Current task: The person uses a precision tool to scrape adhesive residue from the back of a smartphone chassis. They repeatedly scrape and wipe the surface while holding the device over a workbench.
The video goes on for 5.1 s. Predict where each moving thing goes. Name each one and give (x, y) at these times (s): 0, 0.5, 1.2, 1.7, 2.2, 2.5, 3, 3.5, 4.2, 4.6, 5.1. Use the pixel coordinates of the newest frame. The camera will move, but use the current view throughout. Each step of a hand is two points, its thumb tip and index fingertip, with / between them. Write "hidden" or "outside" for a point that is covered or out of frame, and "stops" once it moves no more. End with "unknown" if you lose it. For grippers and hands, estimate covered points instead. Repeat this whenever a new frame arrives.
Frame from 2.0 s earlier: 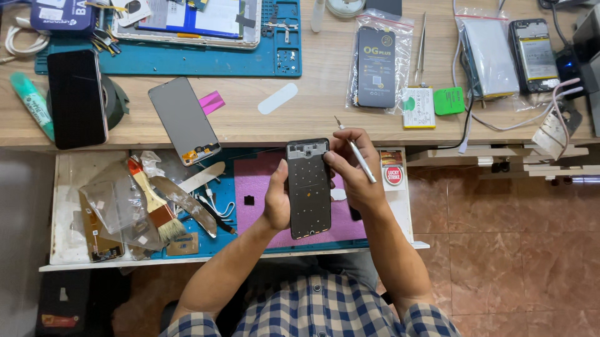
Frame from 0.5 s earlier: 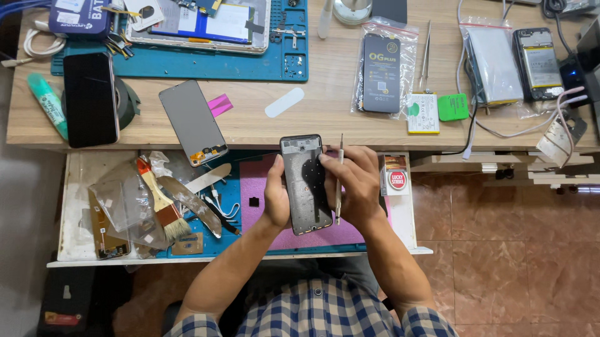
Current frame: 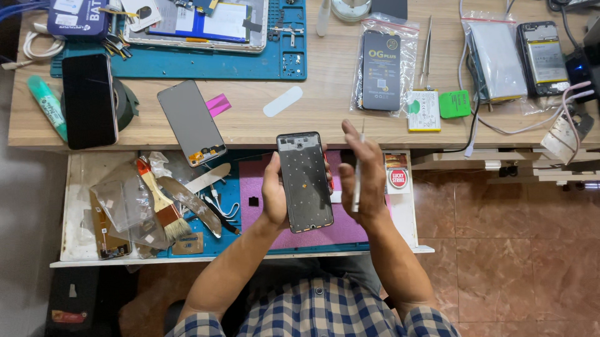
black smartphone chassis: (305, 182) (296, 177) (290, 174) (244, 161) (246, 159) (246, 160) (254, 162) (248, 160) (258, 164) (248, 160) (253, 161)
silver precision knife: (358, 173) (383, 157) (394, 154) (350, 188) (327, 204) (325, 205) (322, 199) (323, 206) (321, 202) (326, 208) (323, 204)
left hand: (282, 156)/(325, 151) (268, 153)/(316, 146) (261, 152)/(308, 143) (204, 157)/(246, 126) (204, 157)/(247, 126) (206, 156)/(248, 127) (217, 156)/(258, 128) (208, 156)/(251, 127) (217, 159)/(260, 130) (207, 158)/(249, 128) (213, 159)/(255, 128)
right hand: (347, 172)/(347, 142) (358, 157)/(353, 146) (372, 154)/(366, 160) (316, 189)/(321, 177) (302, 193)/(299, 192) (301, 193)/(297, 192) (302, 186)/(296, 184) (300, 192)/(296, 193) stops

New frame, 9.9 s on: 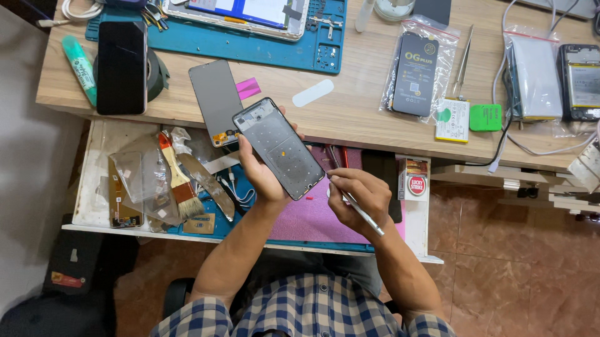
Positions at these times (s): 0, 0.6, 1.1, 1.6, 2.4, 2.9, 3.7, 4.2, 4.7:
black smartphone chassis: (279, 149) (303, 161) (318, 172) (333, 184) (336, 190) (334, 188) (306, 164) (279, 151) (276, 151)
silver precision knife: (353, 204) (353, 196) (356, 190) (365, 186) (374, 181) (376, 185) (362, 197) (357, 200) (356, 201)
left hand: (241, 141)/(283, 116) (269, 150)/(309, 127) (293, 161)/(326, 138) (315, 168)/(341, 150) (315, 173)/(348, 165) (318, 170)/(353, 160) (276, 155)/(316, 131) (246, 150)/(279, 118) (241, 151)/(276, 116)
right hand: (331, 186)/(331, 187) (331, 176)/(332, 176) (335, 171)/(335, 169) (345, 164)/(347, 163) (352, 164)/(354, 162) (354, 161)/(357, 160) (339, 177)/(340, 179) (332, 183)/(332, 184) (332, 185)/(331, 187)

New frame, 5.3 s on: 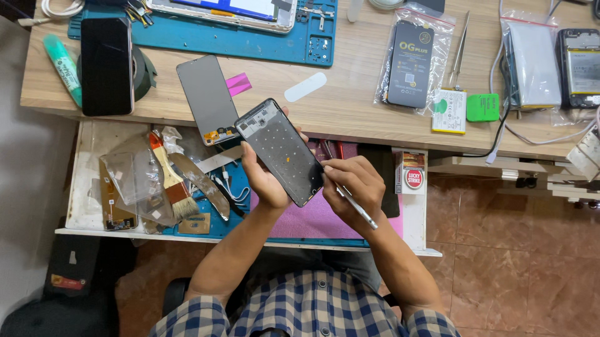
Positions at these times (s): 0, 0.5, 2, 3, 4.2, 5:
black smartphone chassis: (281, 153) (263, 145) (288, 156) (331, 184) (329, 188) (333, 189)
silver precision knife: (349, 197) (345, 205) (344, 202) (362, 183) (396, 166) (392, 167)
left hand: (240, 147)/(280, 114) (223, 141)/(263, 110) (254, 147)/(295, 119) (313, 166)/(344, 151) (311, 157)/(342, 170) (320, 159)/(348, 176)
right hand: (326, 175)/(323, 178) (324, 184)/(320, 191) (322, 177)/(321, 181) (344, 157)/(345, 159) (363, 159)/(368, 151) (359, 161)/(363, 154)

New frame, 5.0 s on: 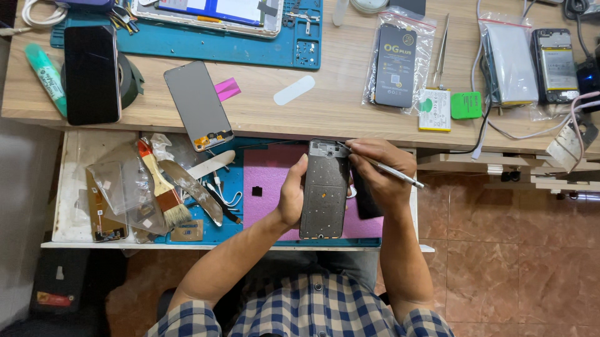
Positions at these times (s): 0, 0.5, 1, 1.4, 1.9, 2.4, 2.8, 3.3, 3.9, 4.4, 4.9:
black smartphone chassis: (325, 189) (330, 199) (328, 198) (327, 190) (327, 189) (319, 181) (296, 165) (261, 153) (283, 161) (317, 180) (321, 184)
silver precision knife: (382, 165) (381, 169) (385, 171) (393, 172) (382, 175) (373, 183) (356, 194) (347, 197) (348, 197) (358, 186) (369, 175)
left hand: (311, 160)/(339, 175) (327, 175)/(351, 190) (326, 177)/(347, 187) (315, 163)/(344, 173) (312, 163)/(347, 174) (299, 161)/(339, 160) (266, 154)/(309, 131) (223, 152)/(262, 116) (250, 152)/(290, 124) (294, 163)/(327, 145) (299, 169)/(334, 155)
right hand: (350, 160)/(353, 153) (347, 166)/(350, 159) (352, 165)/(355, 160) (359, 159)/(360, 158) (357, 155)/(357, 158) (344, 162)/(345, 165) (326, 175)/(326, 178) (319, 182)/(318, 185) (319, 175)/(321, 176) (333, 161)/(338, 160) (344, 157)/(351, 153)

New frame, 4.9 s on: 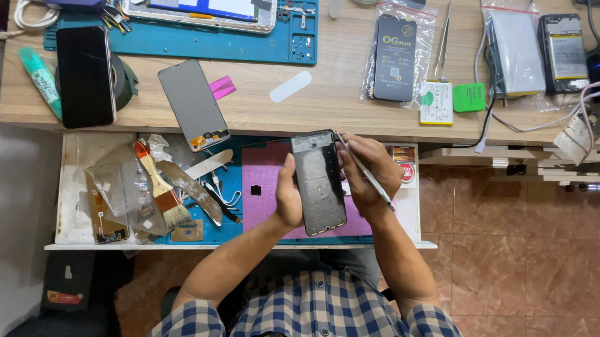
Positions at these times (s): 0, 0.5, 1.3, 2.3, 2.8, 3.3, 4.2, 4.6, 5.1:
black smartphone chassis: (319, 183) (300, 173) (286, 162) (263, 152) (256, 150) stops
silver precision knife: (367, 173) (370, 171) (386, 165) (350, 194) (339, 199) (338, 200) (332, 202) stops
left hand: (296, 167)/(332, 152) (271, 153)/(326, 144) (251, 143)/(304, 132) (221, 140)/(273, 120) (212, 143)/(261, 119) (213, 143)/(262, 118) (211, 144)/(256, 120) (212, 144)/(253, 120) (214, 145)/(259, 121)
right hand: (341, 155)/(348, 150) (346, 158)/(355, 154) (355, 156)/(363, 151) (315, 186)/(323, 181) (311, 183)/(313, 186) (311, 182)/(311, 185) stops

